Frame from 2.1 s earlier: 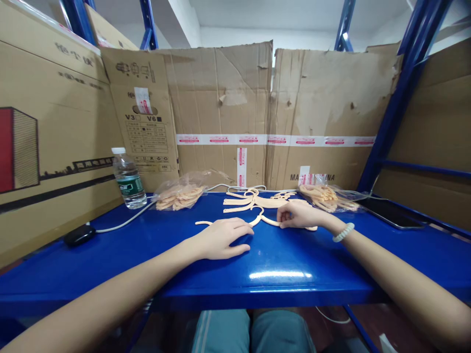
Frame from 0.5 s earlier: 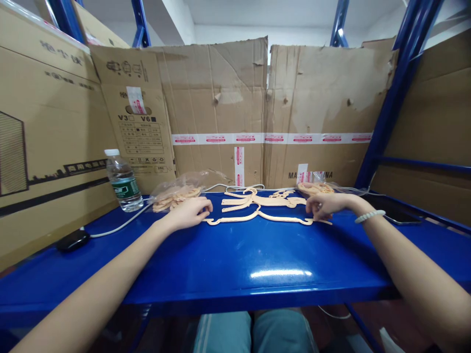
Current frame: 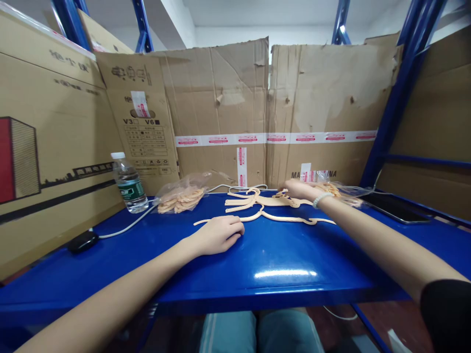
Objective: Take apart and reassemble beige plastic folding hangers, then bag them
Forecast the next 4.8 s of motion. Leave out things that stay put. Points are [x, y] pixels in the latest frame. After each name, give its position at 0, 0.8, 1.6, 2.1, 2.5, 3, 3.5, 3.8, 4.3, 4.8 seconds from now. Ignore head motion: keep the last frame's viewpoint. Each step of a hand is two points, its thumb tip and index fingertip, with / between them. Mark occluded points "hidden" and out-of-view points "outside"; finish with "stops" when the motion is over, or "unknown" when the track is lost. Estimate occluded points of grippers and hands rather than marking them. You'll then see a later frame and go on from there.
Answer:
beige folding hanger: [257, 201] [257, 201] [257, 201] [259, 189] [264, 193] [265, 196] [263, 197] [261, 197] [260, 193] [261, 185]
beige hanger end piece: [283, 194] [258, 190] [210, 201] [206, 196] [209, 197] [214, 197] [212, 198] [211, 197] [209, 196] [203, 199]
left hand: [239, 234]/[242, 238] [248, 228]/[249, 224] [222, 200]/[224, 202] [219, 196]/[220, 194] [222, 199]/[223, 200] [226, 206]/[219, 205] [224, 200]/[227, 201] unknown
right hand: [279, 194]/[277, 191] [267, 189]/[266, 192] [273, 202]/[273, 199] [280, 201]/[283, 199] [283, 206]/[287, 205] [283, 206]/[287, 204] [280, 208]/[285, 207] [279, 210]/[285, 209] [279, 210]/[284, 209] [278, 203]/[281, 201]

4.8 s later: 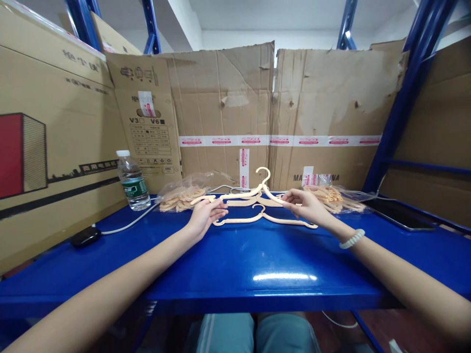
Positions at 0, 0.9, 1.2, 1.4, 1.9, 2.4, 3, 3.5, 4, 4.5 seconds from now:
beige folding hanger: [263, 186] [263, 222] stops
left hand: [222, 198]/[222, 202] [240, 231]/[241, 229] [238, 233]/[242, 224] [236, 228]/[239, 224] [233, 223]/[235, 222] [213, 216]/[221, 212] [213, 222]/[218, 219] [210, 217]/[212, 219] [206, 217]/[214, 217] [213, 214]/[224, 215]
right hand: [280, 205]/[283, 204] [291, 229]/[293, 226] [292, 232]/[290, 223] [291, 231]/[290, 221] [290, 225]/[292, 221] [293, 219]/[296, 216] [310, 227]/[302, 216] [310, 227]/[302, 216] [310, 226]/[302, 216] [306, 204]/[304, 204]

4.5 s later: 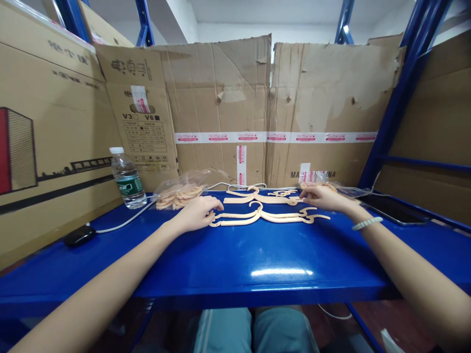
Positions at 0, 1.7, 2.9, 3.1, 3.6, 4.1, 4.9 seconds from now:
beige folding hanger: [256, 197] [256, 197] [255, 197] [256, 197] [257, 182] [268, 192] [263, 195]
beige hanger end piece: [283, 193] [278, 192] [218, 201] [213, 200] [204, 191] [212, 196] [208, 198]
left hand: [210, 212]/[221, 212] [223, 219]/[232, 221] [234, 204]/[231, 209] [230, 201]/[227, 205] [221, 194]/[220, 196] [228, 204]/[220, 203] [220, 194]/[222, 194]
right hand: [303, 200]/[301, 201] [279, 194]/[278, 189] [266, 198]/[267, 198] [265, 203]/[265, 198] [269, 190]/[268, 189] [279, 202]/[277, 202] [278, 203]/[274, 203]

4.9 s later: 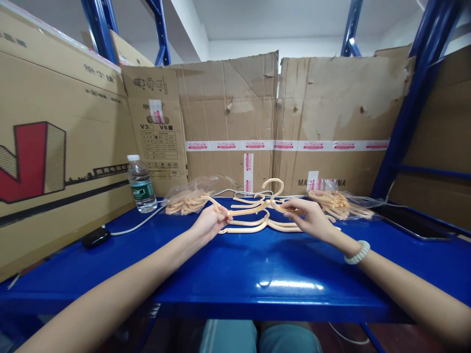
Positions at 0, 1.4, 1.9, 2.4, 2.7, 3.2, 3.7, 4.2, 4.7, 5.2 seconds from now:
beige folding hanger: [270, 203] [269, 225] stops
right hand: [286, 212]/[281, 211] [288, 238]/[287, 238] [288, 239]/[287, 238] [286, 233]/[285, 233] [288, 234]/[285, 230] [291, 235]/[283, 225] [291, 229]/[284, 224] [294, 228]/[284, 223] [295, 228]/[287, 221] [307, 211]/[303, 210]

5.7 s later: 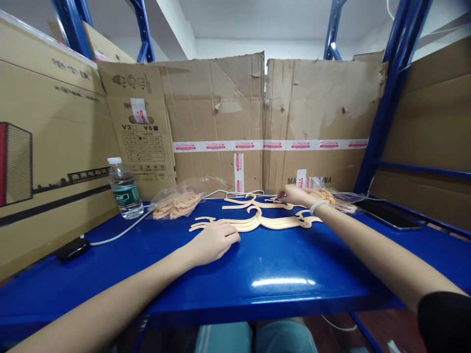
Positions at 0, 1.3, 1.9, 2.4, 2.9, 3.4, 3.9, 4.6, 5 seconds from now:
beige folding hanger: [254, 202] [254, 202] [254, 203] [256, 188] [262, 198] [262, 198] [257, 204] [258, 194] [258, 205]
beige hanger end piece: [277, 199] [229, 219] [211, 209] [199, 205] [206, 205] [208, 206] [206, 208] [200, 211] [201, 220]
left hand: [235, 239]/[238, 245] [241, 221]/[240, 227] [226, 214]/[222, 213] [210, 200]/[213, 199] [218, 211]/[212, 211] [218, 213]/[212, 213] [217, 207]/[221, 207] [217, 209]/[216, 212] [238, 244]/[234, 245]
right hand: [277, 199]/[277, 195] [241, 240]/[239, 236] [270, 208]/[269, 205] [275, 201]/[274, 199] [278, 212]/[281, 211] [279, 211]/[281, 210] [275, 220]/[279, 218] [277, 214]/[277, 211] [282, 220]/[280, 219]

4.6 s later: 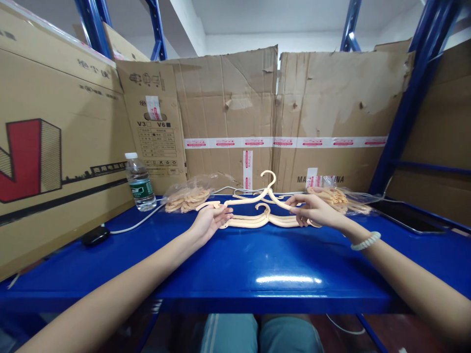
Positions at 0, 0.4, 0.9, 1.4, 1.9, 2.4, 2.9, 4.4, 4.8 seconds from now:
beige folding hanger: [268, 190] [268, 201] [269, 212] stops
beige hanger end piece: hidden hidden [280, 197] [280, 197] [280, 197] [280, 197] [278, 194] [232, 196] [225, 192]
left hand: [227, 204]/[225, 207] [247, 239]/[244, 240] [245, 238]/[248, 244] [241, 235]/[246, 234] [244, 240]/[249, 241] [248, 244]/[249, 250] [260, 245]/[261, 247] [248, 194]/[241, 205] [240, 199]/[235, 204]
right hand: [287, 211]/[286, 208] [292, 217]/[290, 216] [297, 230]/[298, 230] [296, 227]/[296, 224] [296, 228]/[300, 229] [290, 212]/[294, 214] [279, 192]/[276, 194] [271, 197]/[267, 196] [275, 196]/[278, 198]

